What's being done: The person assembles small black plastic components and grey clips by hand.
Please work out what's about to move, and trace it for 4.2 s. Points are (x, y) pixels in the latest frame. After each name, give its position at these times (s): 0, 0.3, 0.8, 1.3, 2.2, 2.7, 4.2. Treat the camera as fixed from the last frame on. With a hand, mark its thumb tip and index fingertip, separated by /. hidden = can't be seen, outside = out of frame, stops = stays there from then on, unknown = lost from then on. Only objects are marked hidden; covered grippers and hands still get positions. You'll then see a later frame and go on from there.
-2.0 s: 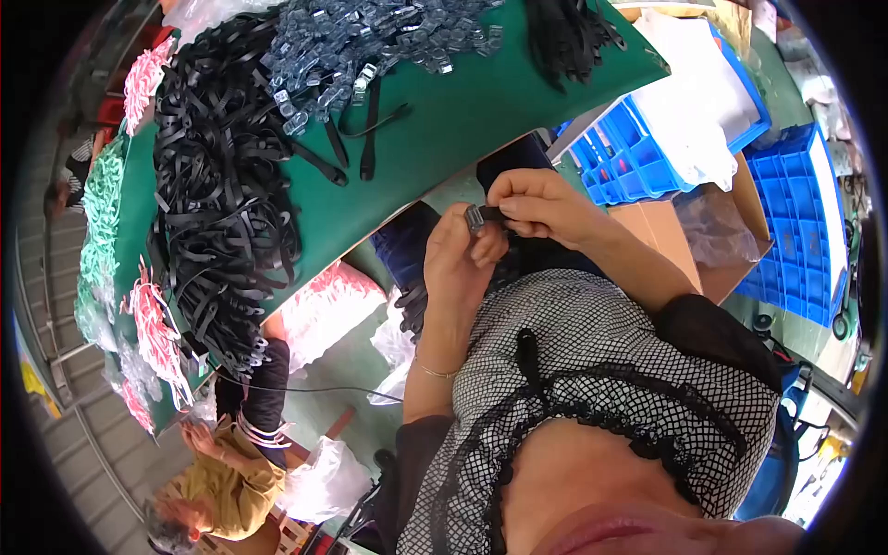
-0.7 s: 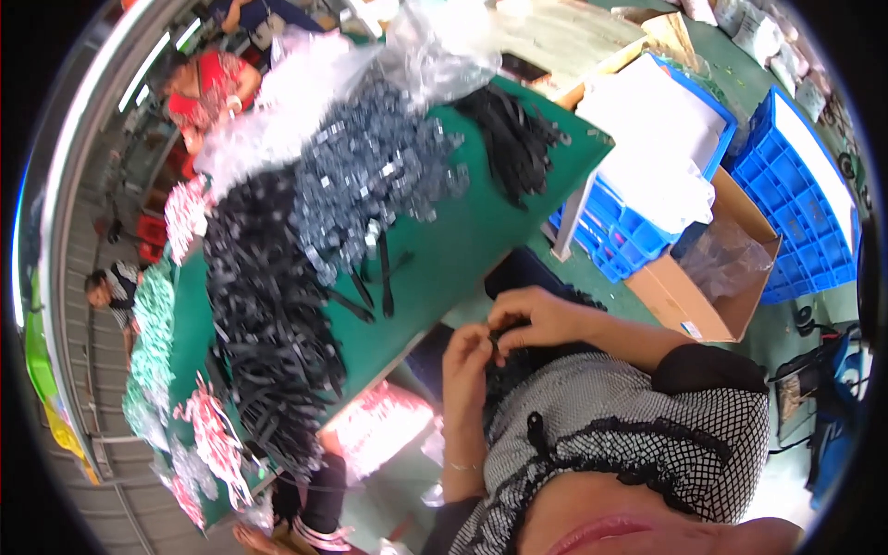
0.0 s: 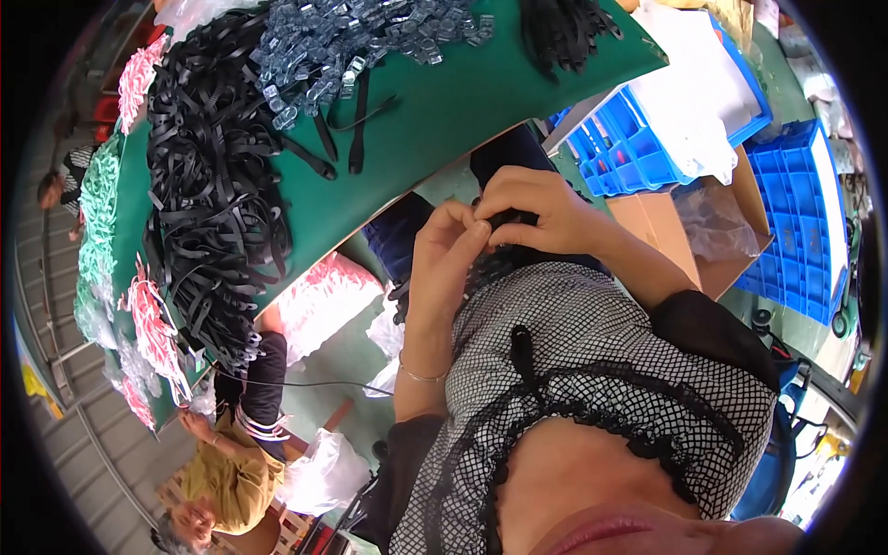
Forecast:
black rubber strap: (511, 218) (485, 213) (498, 251) (502, 214) (473, 263) hidden hidden
grey translucent clip: (485, 234) (484, 241) (482, 252) hidden hidden hidden hidden
left hand: (483, 223)/(477, 226) (480, 222)/(467, 210) (481, 252)/(492, 258) (474, 222)/(495, 233) (438, 320)/(436, 307) (446, 299)/(439, 279) (437, 75)/(436, 58)
right hand: (495, 237)/(487, 215) (496, 212)/(502, 204) (506, 233)/(517, 249) (495, 232)/(483, 208) (535, 255)/(528, 237) (545, 6)/outside (553, 40)/(526, 29)

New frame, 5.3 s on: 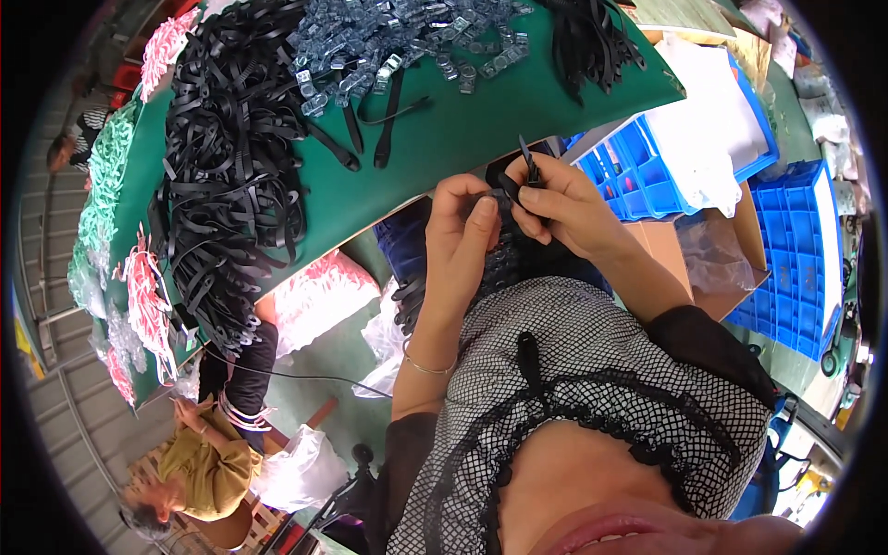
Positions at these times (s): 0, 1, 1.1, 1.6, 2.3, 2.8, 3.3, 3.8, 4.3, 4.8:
black rubber strap: (522, 180) (508, 189) (506, 197) (511, 197) (498, 203) (495, 208) (512, 209) (511, 217) (511, 220) (511, 207)
grey translucent clip: (493, 200) (478, 217) (478, 219) (492, 227) (483, 213) (480, 224) (484, 222) (483, 221) (486, 234) hidden
left hand: (490, 200)/(487, 189) (456, 210)/(479, 213) (455, 213)/(481, 218) (473, 222)/(495, 224) (478, 217)/(476, 212) (461, 217)/(462, 217) (469, 217)/(471, 215) (469, 216)/(475, 208) (474, 228)/(474, 234) (476, 210)/(484, 219)
right hand: (522, 186)/(511, 186) (507, 205)/(502, 208) (504, 210)/(500, 216) (506, 212)/(506, 223) (496, 216)/(495, 196) (501, 207)/(492, 204) (500, 217)/(502, 211) (498, 222)/(492, 209) (498, 239)/(491, 220) (490, 232)/(486, 213)

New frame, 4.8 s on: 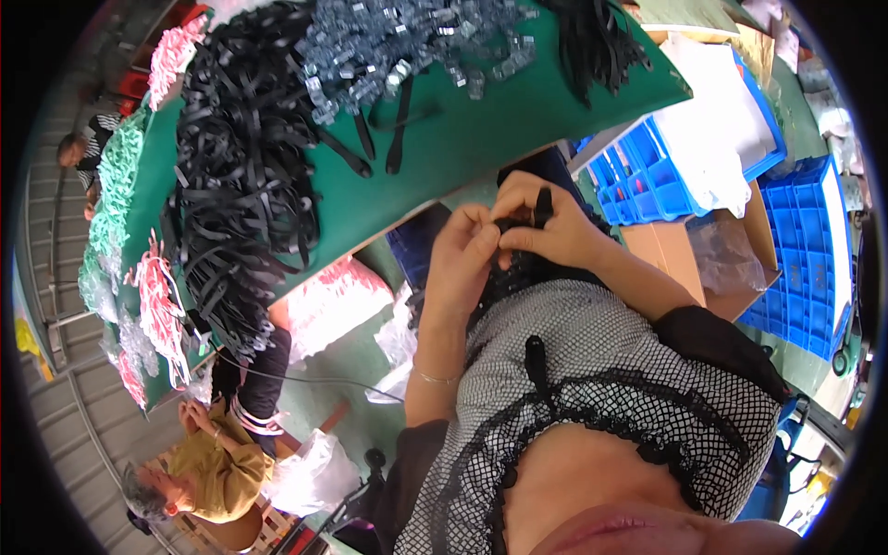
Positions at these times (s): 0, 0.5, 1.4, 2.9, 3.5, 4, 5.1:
black rubber strap: (524, 218) (534, 214) (548, 235) (542, 225) (534, 237) (555, 210) (531, 228)
grey translucent clip: hidden hidden hidden (498, 225) (500, 234) (510, 207) (506, 216)
left hand: (490, 221)/(498, 230) (501, 237)/(500, 240) (484, 259)/(516, 253) (476, 235)/(497, 237) (520, 231)/(514, 223) (481, 201)/(509, 224) (475, 208)/(510, 230)
right hand: (505, 242)/(500, 224) (519, 215)/(519, 224) (533, 244)/(555, 266) (529, 243)/(526, 221) (531, 251)/(524, 229) (542, 210)/(541, 194) (536, 227)/(539, 218)

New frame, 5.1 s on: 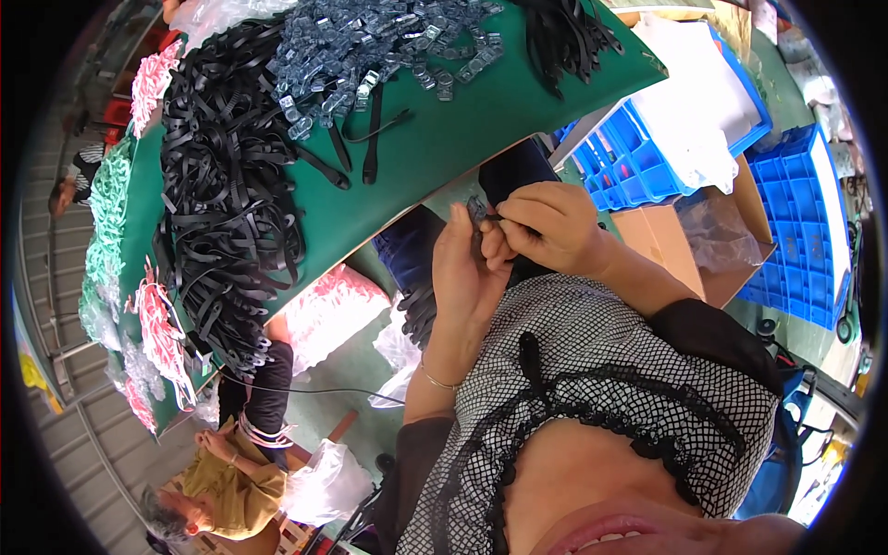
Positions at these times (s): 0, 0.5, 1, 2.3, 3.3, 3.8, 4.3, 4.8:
black rubber strap: (505, 221) (526, 215) (513, 220) (515, 224) (508, 262) (514, 232) (509, 226) (494, 273)
grey translucent clip: (479, 211) (490, 216) (496, 226) (491, 238) hidden hidden (499, 235) hidden
left hand: (447, 206)/(484, 225) (466, 216)/(499, 230) (482, 225)/(491, 226) (472, 240)/(474, 242) (499, 262)/(510, 268) (486, 241)/(505, 251) (478, 248)/(499, 246) (441, 326)/(440, 318)
right hand: (511, 218)/(511, 209) (509, 217)/(505, 209) (528, 202)/(516, 211) (502, 246)/(492, 224) (512, 247)/(526, 264) (503, 254)/(489, 228) (508, 242)/(500, 220) (543, 268)/(538, 253)

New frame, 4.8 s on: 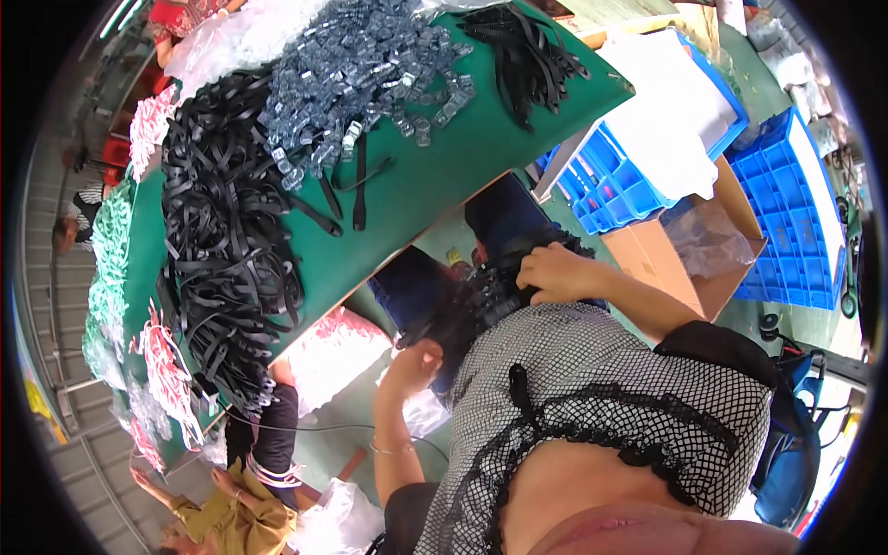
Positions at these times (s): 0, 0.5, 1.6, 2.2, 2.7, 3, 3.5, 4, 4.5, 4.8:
black rubber strap: hidden hidden (572, 108) (493, 182) (470, 216) (475, 228) (465, 234) (474, 234) (473, 230) (463, 238)
grey translucent clip: hidden hidden hidden (450, 211) (435, 236) (425, 248) (417, 250) (446, 245) (451, 249) (442, 252)
left hand: (439, 359)/(438, 352) (443, 349)/(435, 338) (426, 132)/(407, 115) (430, 207)/(451, 200) (416, 234)/(440, 231) (398, 246)/(429, 239) (390, 249)/(423, 239) (433, 246)/(443, 243) (442, 248)/(447, 239) (425, 252)/(436, 247)
right hand: (532, 296)/(526, 282) (498, 40)/(503, 27) (560, 80)/(544, 93) (484, 185)/(459, 186) (477, 214)/(456, 208) (471, 232)/(453, 224) (466, 235)/(447, 226) (465, 236)/(456, 222) (470, 231)/(461, 233) (460, 254)/(450, 241)

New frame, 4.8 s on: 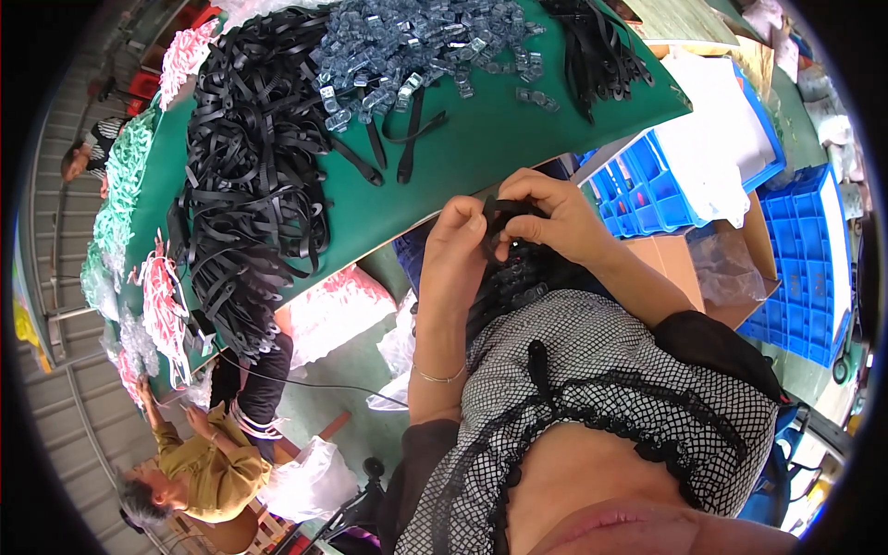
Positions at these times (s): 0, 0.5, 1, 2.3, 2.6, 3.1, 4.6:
black rubber strap: (516, 210) (516, 215) (523, 205) (521, 214) (523, 217) (535, 211) (515, 224)
grey translucent clip: (493, 219) (501, 230) hidden hidden (503, 235) (503, 234) hidden
left hand: (476, 216)/(486, 213) (491, 228)/(494, 232) (504, 233)/(498, 212) (484, 224)/(504, 238) (491, 238)/(504, 247) (482, 238)/(493, 242) (485, 215)/(491, 207)
right hand: (510, 225)/(502, 210) (511, 235)/(501, 216) (515, 209)/(519, 212) (507, 253)/(497, 224) (510, 246)/(504, 224) (521, 245)/(515, 216) (497, 239)/(481, 188)

